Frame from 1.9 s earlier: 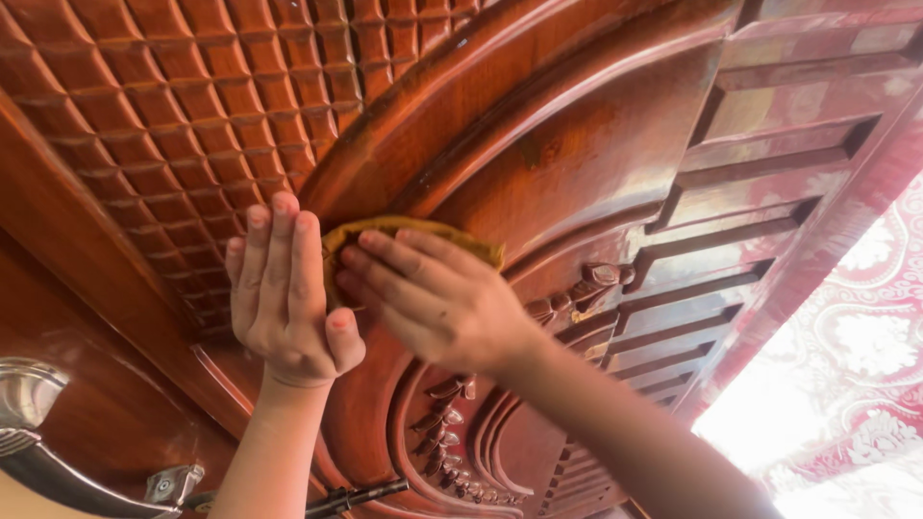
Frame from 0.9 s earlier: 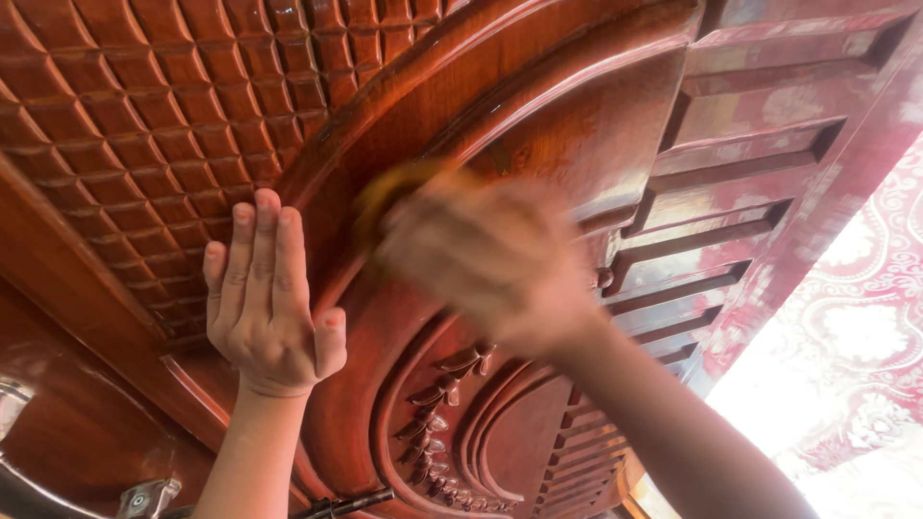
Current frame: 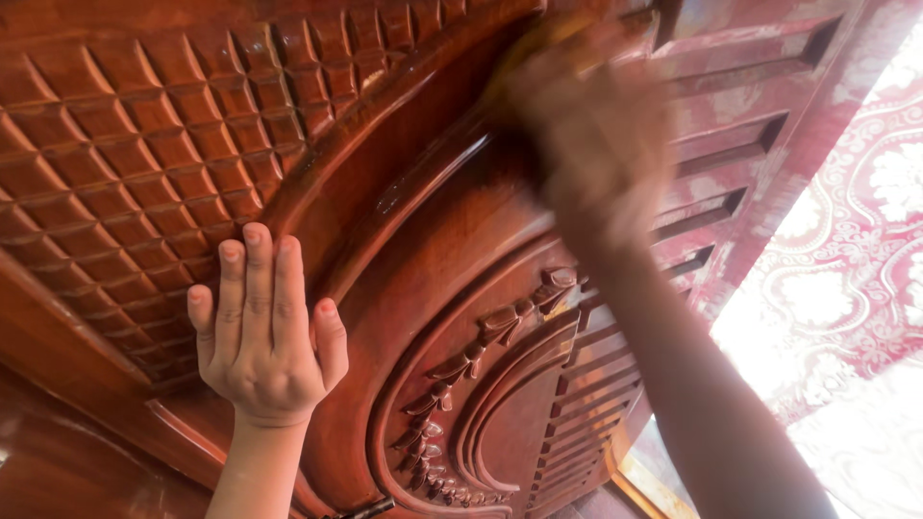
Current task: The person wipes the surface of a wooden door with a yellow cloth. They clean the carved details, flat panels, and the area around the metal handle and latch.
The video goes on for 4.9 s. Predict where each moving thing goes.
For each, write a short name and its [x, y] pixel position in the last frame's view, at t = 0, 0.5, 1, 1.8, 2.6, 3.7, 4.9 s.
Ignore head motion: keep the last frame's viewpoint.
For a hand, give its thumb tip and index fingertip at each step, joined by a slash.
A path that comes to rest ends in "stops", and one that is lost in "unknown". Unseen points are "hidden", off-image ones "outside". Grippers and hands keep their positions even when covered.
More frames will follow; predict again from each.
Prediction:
yellow cloth: [548, 55] [406, 215] outside [598, 44] [554, 84] [597, 114] [540, 228]
left hand: [317, 298]/[279, 235] [324, 299]/[274, 237] [439, 228]/[355, 164] [483, 178]/[390, 111] [430, 279]/[372, 226] [446, 310]/[410, 248] [468, 273]/[474, 226]
right hand: [541, 108]/[515, 87] [361, 255]/[331, 220] outside [575, 100]/[545, 50] [531, 137]/[509, 102] [568, 176]/[596, 106] [554, 247]/[538, 222]

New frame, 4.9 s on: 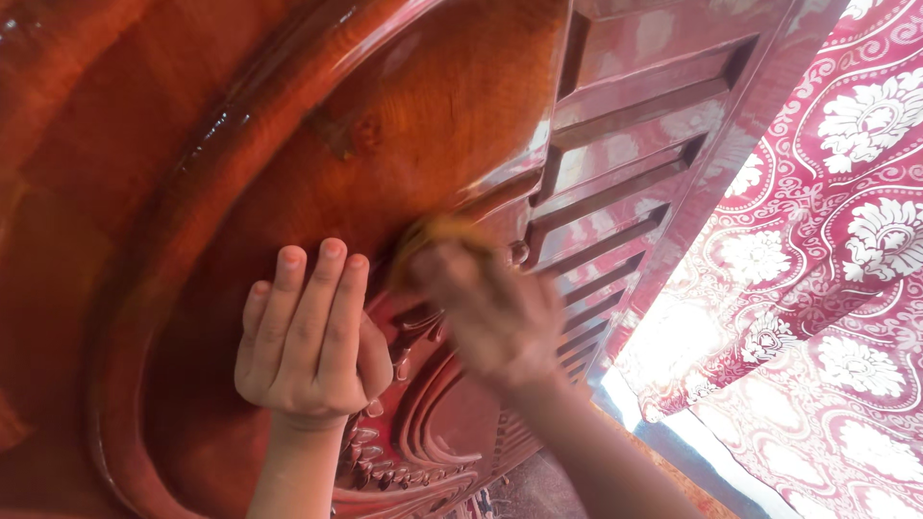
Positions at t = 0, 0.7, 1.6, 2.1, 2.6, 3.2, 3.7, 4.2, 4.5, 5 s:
yellow cloth: [440, 248] [491, 205] [491, 53] [222, 258] [226, 379] [225, 443] [349, 316] [379, 359] [402, 282] [384, 354]
left hand: [342, 307]/[352, 251] [330, 300]/[343, 244] [225, 345]/[162, 287] [95, 447]/[38, 366] [111, 461]/[134, 407] [179, 497]/[169, 469] [188, 493]/[194, 452] [204, 474]/[195, 444] [197, 470]/[184, 443] [197, 478]/[190, 442]
right hand: [457, 270]/[436, 243] [516, 257]/[484, 212] [458, 119]/[489, 30] [230, 306]/[167, 254] [176, 453]/[141, 420] [227, 493]/[196, 480] [349, 363]/[340, 317] [391, 398]/[369, 378] [383, 323]/[379, 296] [409, 365]/[410, 319]

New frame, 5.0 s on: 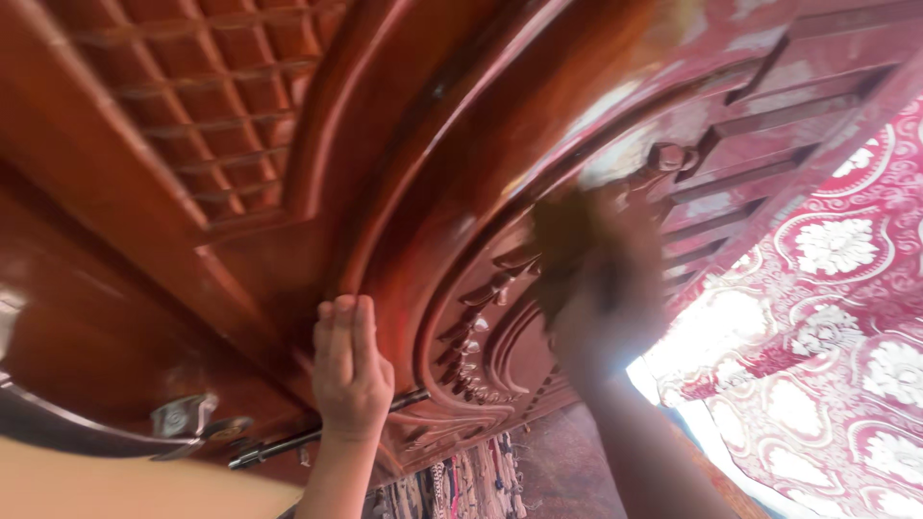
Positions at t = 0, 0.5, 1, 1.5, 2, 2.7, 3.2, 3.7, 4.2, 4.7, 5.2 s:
yellow cloth: [565, 238] [366, 238] [370, 49] [383, 147] [329, 240] [203, 234] [266, 279] [219, 242] [315, 325] [396, 242] [362, 301]
left hand: [362, 331]/[361, 301] [279, 355]/[252, 331] [224, 309]/[245, 279] [248, 300]/[250, 287] [261, 338]/[236, 295] [213, 334]/[198, 308] [210, 334]/[202, 297] [191, 343]/[197, 301] [245, 344]/[222, 306] [236, 287]/[250, 285] [267, 298]/[227, 249]
right hand: [585, 250]/[600, 209] [335, 283]/[299, 252] [393, 100]/[360, 67] [384, 186]/[333, 135] [346, 293]/[313, 271] [218, 297]/[158, 267] [297, 309]/[261, 288] [240, 296]/[205, 259] [293, 378]/[283, 351] [393, 300]/[373, 257] [331, 349]/[302, 333]

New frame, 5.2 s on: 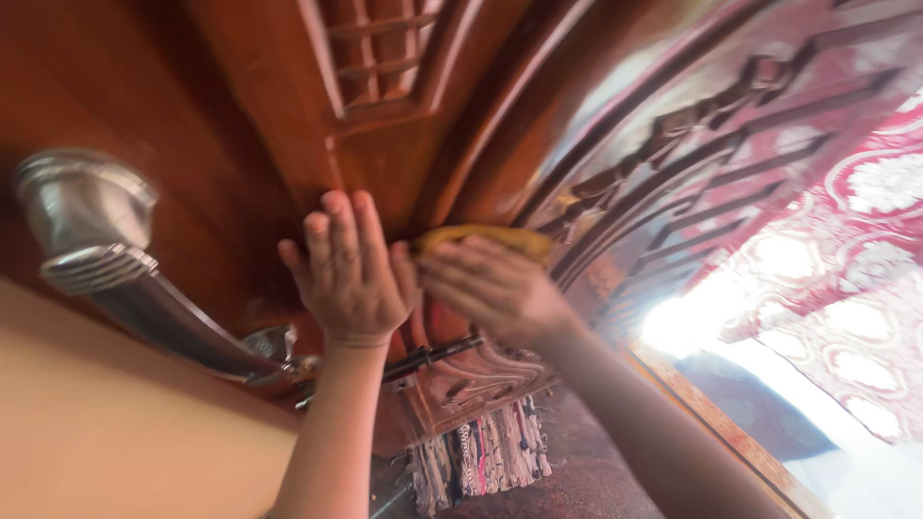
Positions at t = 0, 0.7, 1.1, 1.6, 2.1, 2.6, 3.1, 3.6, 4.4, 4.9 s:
yellow cloth: [483, 241] [422, 221] [493, 137] [454, 221] [504, 193] [651, 58] [671, 76] [513, 182] [679, 139] [698, 164]
left hand: [394, 242]/[360, 195] [359, 270]/[347, 227] [427, 152]/[425, 110] [403, 263]/[407, 234] [453, 256]/[454, 225] [608, 126]/[614, 70] [631, 127]/[651, 83] [483, 231]/[485, 194] [650, 209]/[662, 151] [605, 249]/[626, 203]
right hand: [454, 289]/[432, 273] [385, 276]/[363, 263] [403, 178]/[403, 139] [438, 280]/[403, 263] [472, 251]/[461, 247] [629, 103]/[629, 105] [641, 149]/[639, 116] [507, 222]/[492, 211] [670, 185]/[672, 155] [725, 192]/[739, 153]

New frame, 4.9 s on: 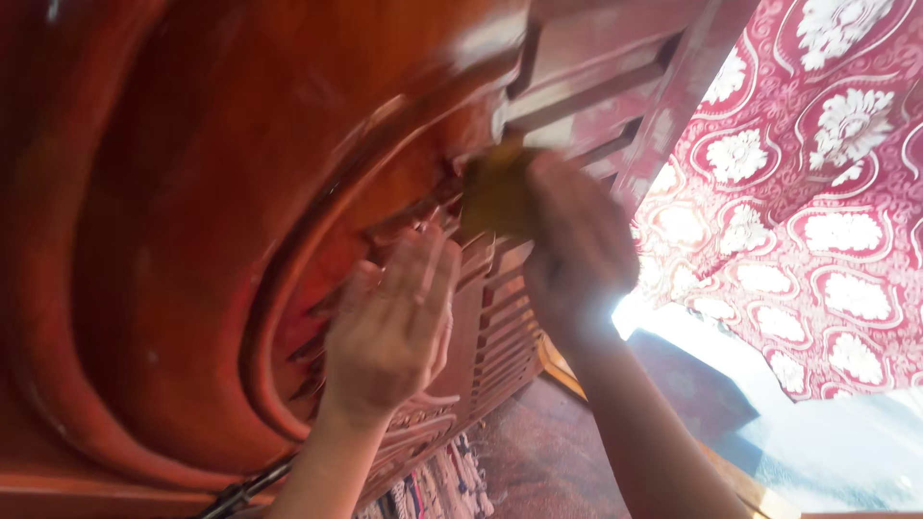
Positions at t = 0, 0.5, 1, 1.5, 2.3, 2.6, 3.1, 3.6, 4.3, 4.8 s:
yellow cloth: [502, 190] [513, 156] [622, 74] outside outside outside outside outside outside outside
left hand: [435, 293]/[443, 241] [405, 220]/[389, 155] [394, 157]/[385, 81] outside outside outside outside outside outside outside
right hand: [540, 215]/[532, 175] [532, 178]/[505, 150] [652, 118]/[643, 34] outside outside outside outside outside outside outside

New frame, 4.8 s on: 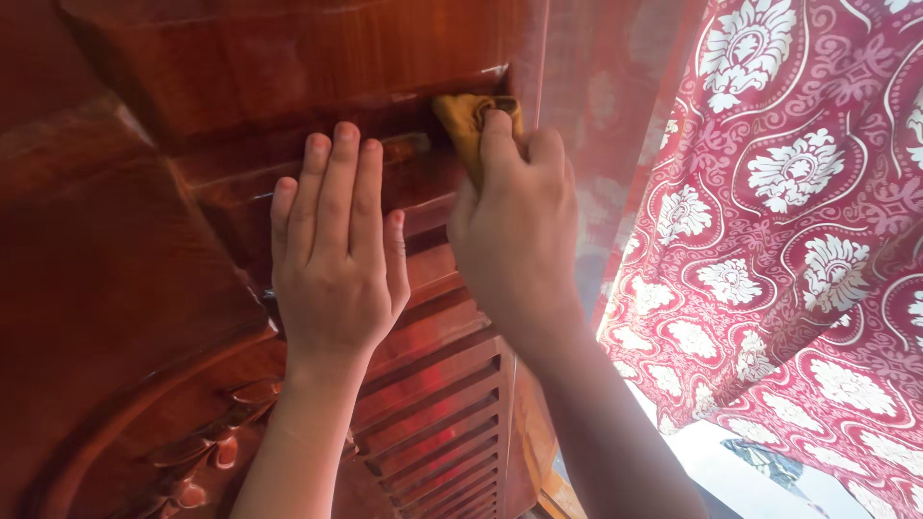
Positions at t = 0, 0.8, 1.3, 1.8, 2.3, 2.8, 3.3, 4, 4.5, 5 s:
yellow cloth: [476, 127] outside [501, 241] outside outside [179, 49] [485, 37] [267, 183] [322, 179] [443, 163]
left hand: [391, 203]/[367, 140] [394, 207]/[371, 140] [381, 212]/[352, 144] [381, 222]/[359, 153] [370, 229]/[346, 168] [226, 224]/[77, 136] [248, 241]/[159, 169] [145, 328]/[27, 230] [158, 284]/[92, 211] [166, 283]/[131, 205]
right hand: [480, 178]/[487, 112] [572, 63]/outside [543, 257]/[522, 196] [450, 73]/outside [585, 19]/outside [61, 75]/outside [513, 96]/outside [220, 252]/[130, 190] [343, 220]/[276, 135] [426, 179]/[379, 131]

